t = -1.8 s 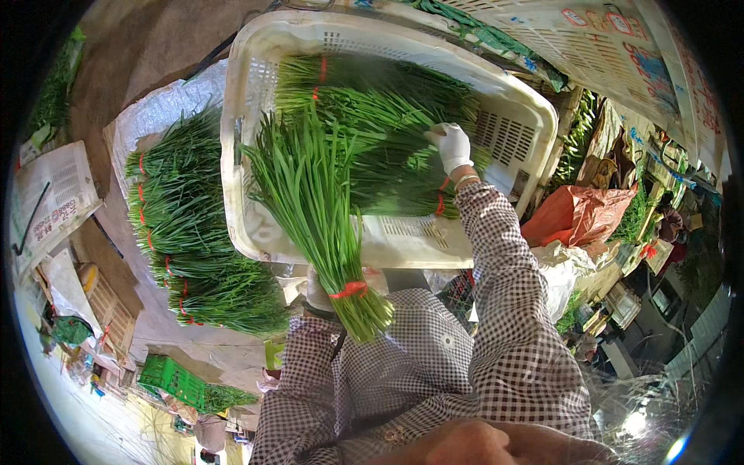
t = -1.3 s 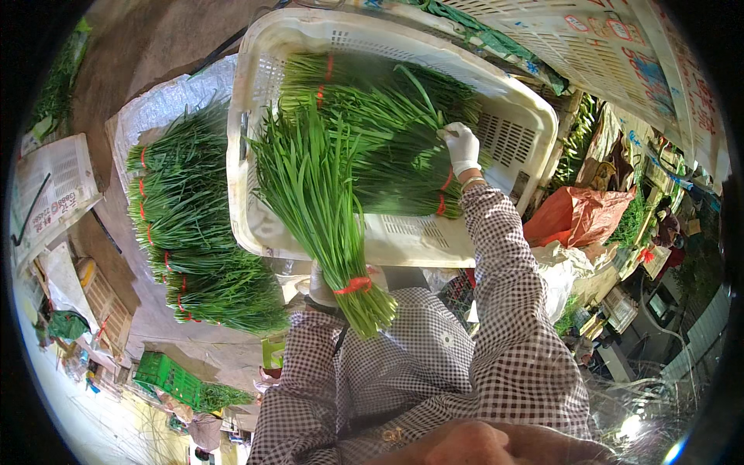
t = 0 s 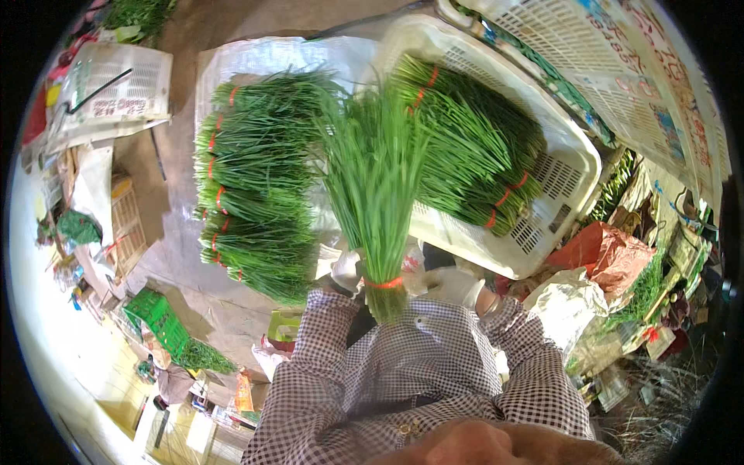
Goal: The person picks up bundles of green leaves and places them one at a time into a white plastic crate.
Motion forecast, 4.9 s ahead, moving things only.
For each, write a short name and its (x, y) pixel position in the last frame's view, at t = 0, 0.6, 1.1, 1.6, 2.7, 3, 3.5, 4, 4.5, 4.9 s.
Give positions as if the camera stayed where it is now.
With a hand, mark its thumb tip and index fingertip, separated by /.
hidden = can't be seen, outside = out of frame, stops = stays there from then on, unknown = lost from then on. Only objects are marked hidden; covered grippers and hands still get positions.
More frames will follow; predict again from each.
bundle of green leaves with red band: (377, 198) (331, 248) (304, 278) (293, 276) (384, 235) (405, 216) (450, 125) (477, 132) (464, 148) (461, 136)
left hand: (366, 244)/(382, 232) (334, 307)/(343, 280) (309, 335)/(325, 308) (314, 334)/(308, 312) (365, 252)/(387, 246) (380, 243)/(400, 232) (418, 180)/(412, 176) (410, 205)/(400, 187) (424, 213)/(409, 196) (431, 207)/(423, 192)
right hand: (425, 283)/(422, 276) (361, 237)/(367, 211) (346, 230)/(346, 229) (333, 293)/(337, 271) (416, 306)/(410, 267) (444, 291)/(437, 247) (494, 207)/(514, 162) (520, 165)/(527, 138) (522, 175)/(520, 157) (515, 154)/(517, 134)

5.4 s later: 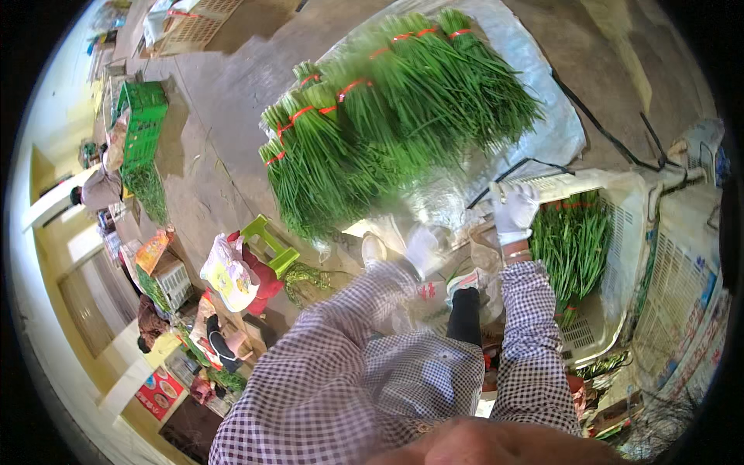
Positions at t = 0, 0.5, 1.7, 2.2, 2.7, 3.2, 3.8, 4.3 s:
bundle of green leaves with red band: (325, 163) (338, 154) (438, 250) (473, 250) (606, 251) (581, 256) (595, 257) (595, 257)
left hand: (444, 242)/(446, 231) (324, 126)/(292, 130) (428, 272)/(426, 258) (452, 281)/(455, 264) (530, 278)/(541, 250) (512, 254)/(525, 240) (520, 256)/(528, 246) (518, 266)/(528, 255)
right hand: (493, 189)/(502, 189) (504, 185)/(511, 185) (454, 284)/(456, 271) (477, 321)/(501, 285) (587, 308)/(621, 299) (576, 301)/(598, 296) (576, 265)/(593, 271) (543, 258)/(560, 243)

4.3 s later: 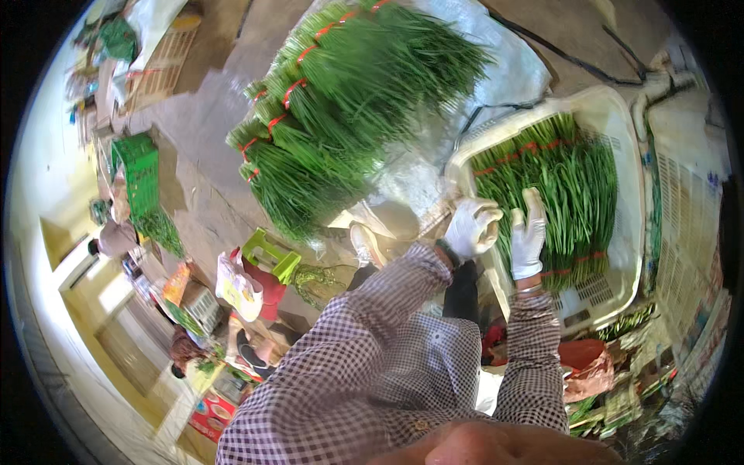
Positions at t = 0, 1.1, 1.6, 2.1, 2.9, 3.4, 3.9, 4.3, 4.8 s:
bundle of green leaves with red band: (305, 169) (286, 205) (299, 257) (361, 235) (414, 290) (571, 391) (502, 225) (498, 208) (478, 196)
bundle of green leaves with red band: hidden hidden hidden hidden hidden (317, 128) (317, 128) (326, 118) (312, 152)
left hand: (484, 227)/(489, 213) (292, 208)/(292, 192) (364, 296)/(368, 292) (388, 273)/(379, 248) (401, 263)/(421, 267) (493, 343)/(509, 365) (327, 169)/(327, 160) (321, 94)/(292, 107) (298, 151)/(295, 143)
right hand: (514, 211)/(531, 191) (474, 199)/(492, 183) (408, 263)/(397, 244) (400, 277)/(405, 257) (463, 318)/(472, 285) (571, 368)/(556, 323) (493, 195)/(509, 178) (485, 182)/(498, 174) (489, 208)/(507, 191)

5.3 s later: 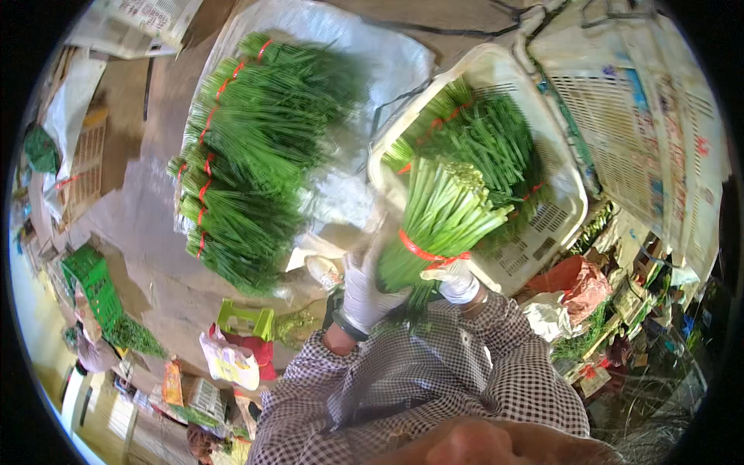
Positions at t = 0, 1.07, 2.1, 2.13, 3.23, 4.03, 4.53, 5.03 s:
bundle of green leaves with red band: (428, 238) (420, 224) (534, 253) (530, 241) (456, 172) (465, 180) stops
bundle of green leaves with red band: hidden hidden hidden hidden (238, 208) (244, 200) (236, 267) (314, 278)
left hand: (402, 287)/(382, 237) (384, 243)/(398, 239) (510, 234)/(528, 250) (509, 234)/(525, 252) (277, 223)/(275, 216) (231, 204)/(229, 199) (272, 290)/(263, 275) (338, 321)/(323, 308)
right hand: (417, 278)/(421, 237) (421, 256)/(425, 223) (540, 260)/(551, 230) (542, 251)/(553, 219) (418, 187)/(427, 164) (400, 198)/(416, 180) (390, 198)/(411, 180) (330, 271)/(328, 264)

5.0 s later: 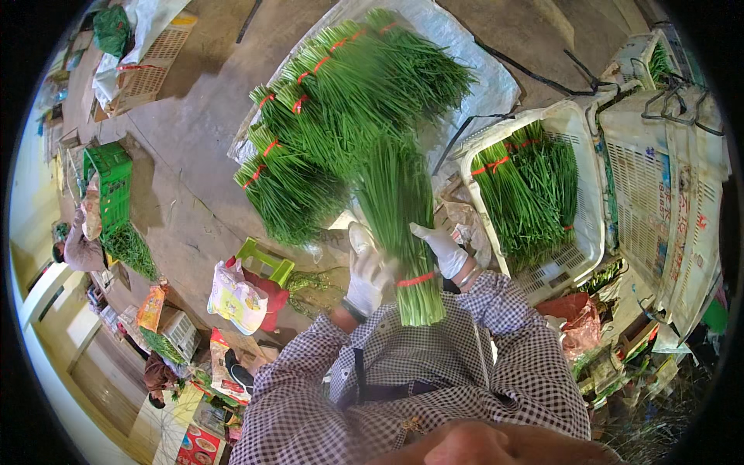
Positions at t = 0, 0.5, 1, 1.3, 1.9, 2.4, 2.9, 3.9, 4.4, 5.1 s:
bundle of green leaves with red band: (401, 227) (430, 204) (429, 208) (430, 220) (422, 217) (402, 210) (423, 216) (508, 213) (506, 204) (575, 218)
left hand: (395, 277)/(396, 257) (402, 224)/(408, 217) (405, 234)/(402, 223) (407, 243)/(407, 231) (395, 241)/(396, 226) (388, 251)/(382, 234) (389, 229)/(404, 226) (473, 196)/(471, 184) (474, 184)/(472, 177) (519, 246)/(515, 225)
right hand: (411, 227)/(405, 223) (446, 240)/(444, 229) (511, 217)/(537, 200) (488, 202)/(488, 185) (500, 198)/(504, 190) (420, 233)/(433, 209) (466, 239)/(482, 211) (502, 159)/(487, 136) (512, 176)/(495, 141) (561, 221)/(568, 191)

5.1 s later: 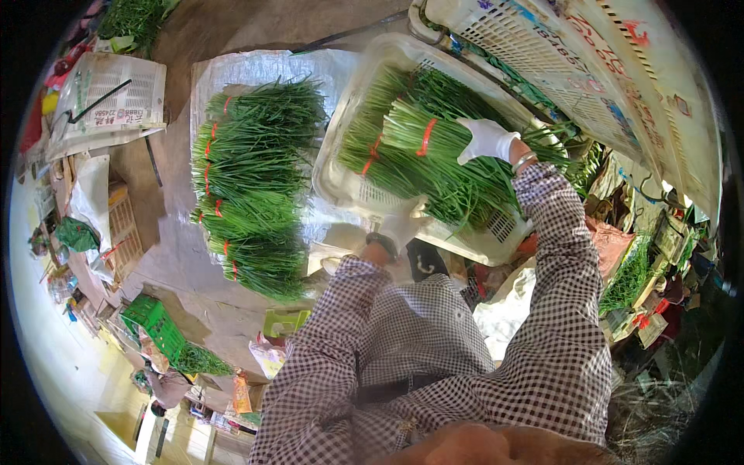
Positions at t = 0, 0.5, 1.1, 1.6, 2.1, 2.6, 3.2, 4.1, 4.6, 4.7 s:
bundle of green leaves with red band: (463, 157) (414, 144) (421, 143) (417, 145) (406, 154) stops
bundle of green leaves with red band: hidden hidden hidden hidden hidden (241, 176) (241, 188) (218, 237) (273, 229) (277, 226)
left hand: (430, 220)/(420, 198) (376, 176)/(372, 150) (378, 151)/(394, 109) (380, 131)/(387, 115) (382, 130)/(386, 113) (398, 174)/(398, 153) (215, 172)/(218, 190) (254, 253)/(232, 241) (297, 272)/(287, 254) (293, 252)/(303, 240)
right hand: (462, 163)/(458, 119) (405, 135)/(406, 107) (427, 165)/(449, 135) (433, 163)/(448, 140) (428, 112)/(446, 94) (421, 142)/(425, 119) (313, 155)/(328, 126) (302, 186)/(295, 158) (303, 257)/(308, 227) (307, 264)/(313, 230)

